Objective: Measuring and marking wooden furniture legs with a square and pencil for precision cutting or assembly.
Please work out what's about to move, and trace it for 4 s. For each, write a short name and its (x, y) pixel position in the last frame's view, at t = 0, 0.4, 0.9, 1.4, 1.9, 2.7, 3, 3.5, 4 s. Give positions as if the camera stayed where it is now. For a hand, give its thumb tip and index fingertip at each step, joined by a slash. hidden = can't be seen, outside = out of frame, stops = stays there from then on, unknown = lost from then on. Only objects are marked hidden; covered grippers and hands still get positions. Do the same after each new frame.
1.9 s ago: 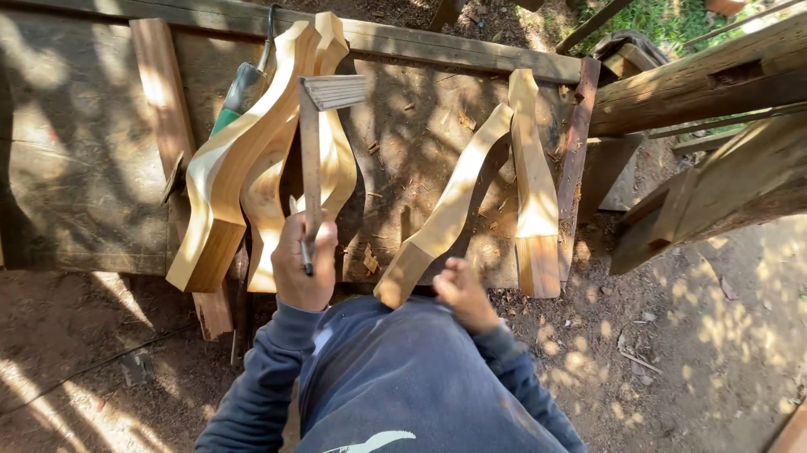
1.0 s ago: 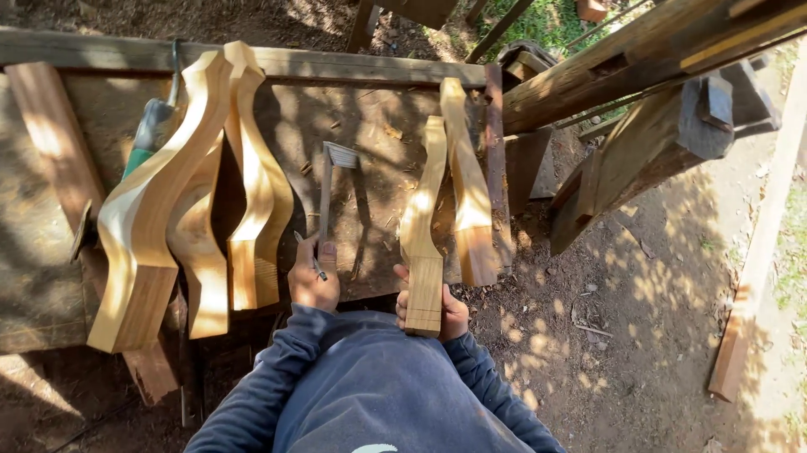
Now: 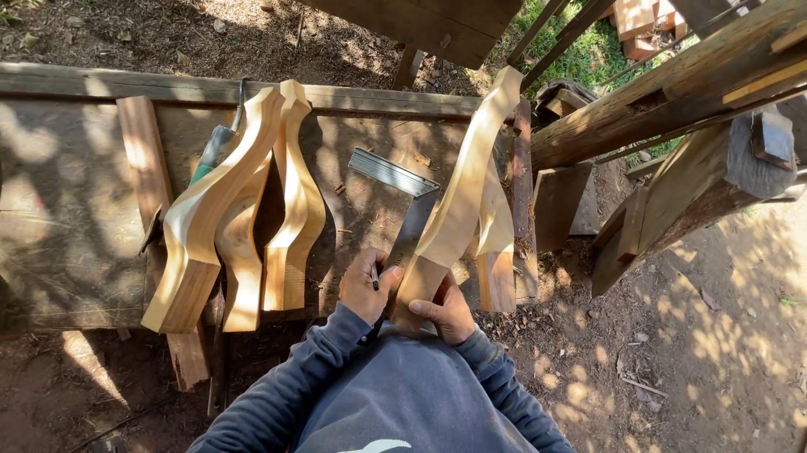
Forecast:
metal try square: (417, 214) (426, 216) (423, 212) (424, 212) (426, 213) (422, 212) (421, 212) (418, 212) (397, 207)
pencil: (375, 274) (378, 276) (377, 275) (377, 277) (379, 277) (378, 276) (378, 274) (376, 273) (362, 255)
left hand: (397, 269)/(388, 264) (401, 273)/(393, 268) (399, 268)/(391, 265) (399, 269)/(391, 267) (401, 270)/(392, 266) (400, 268)/(392, 264) (401, 267)/(392, 263) (399, 265)/(389, 261) (385, 253)/(374, 250)

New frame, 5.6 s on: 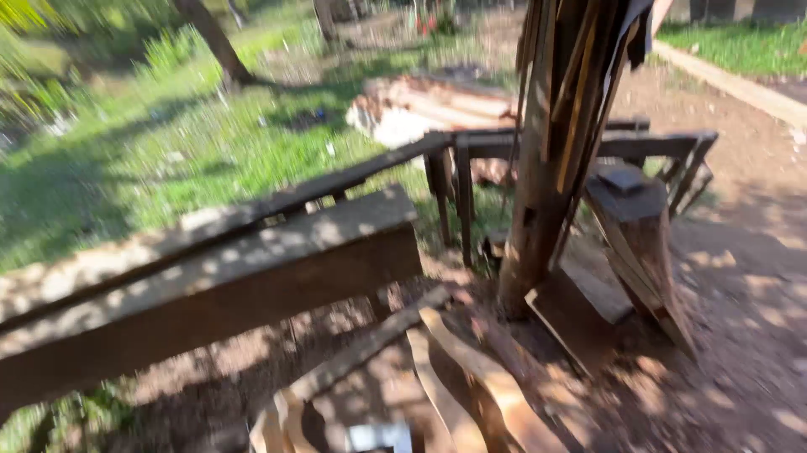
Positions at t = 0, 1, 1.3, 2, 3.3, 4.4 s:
metal try square: hidden (378, 382) (376, 385) (375, 386) (358, 375) (431, 380)
pencil: hidden (369, 437) (367, 439) (366, 441) (344, 447) (387, 442)
curved wooden furniture leg: (504, 393) (434, 353) (432, 356) (427, 360) (409, 345) (409, 345)
curved wooden furniture leg: (444, 403) (444, 403) (444, 403) (444, 403) (455, 329) (440, 314)
right hand: (460, 383)/(450, 387) (472, 414)/(449, 420) (477, 381)/(445, 417) (477, 384)/(437, 423) (479, 385)/(495, 346) (494, 366)/(512, 331)

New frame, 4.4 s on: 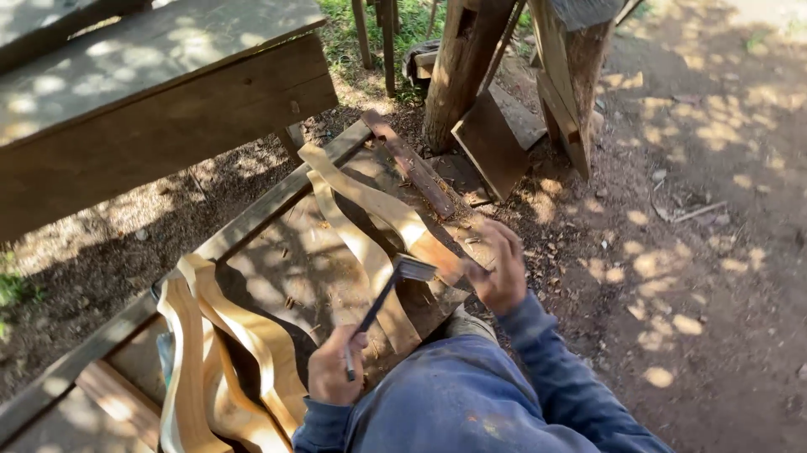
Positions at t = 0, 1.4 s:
metal try square: (387, 289) (441, 268)
pencil: (348, 359) (393, 237)
curved wooden furniture leg: (391, 214) (396, 195)
left hand: (357, 337)/(359, 329) (411, 238)/(406, 235)
right hand: (453, 269)/(472, 227) (465, 287)/(463, 280)

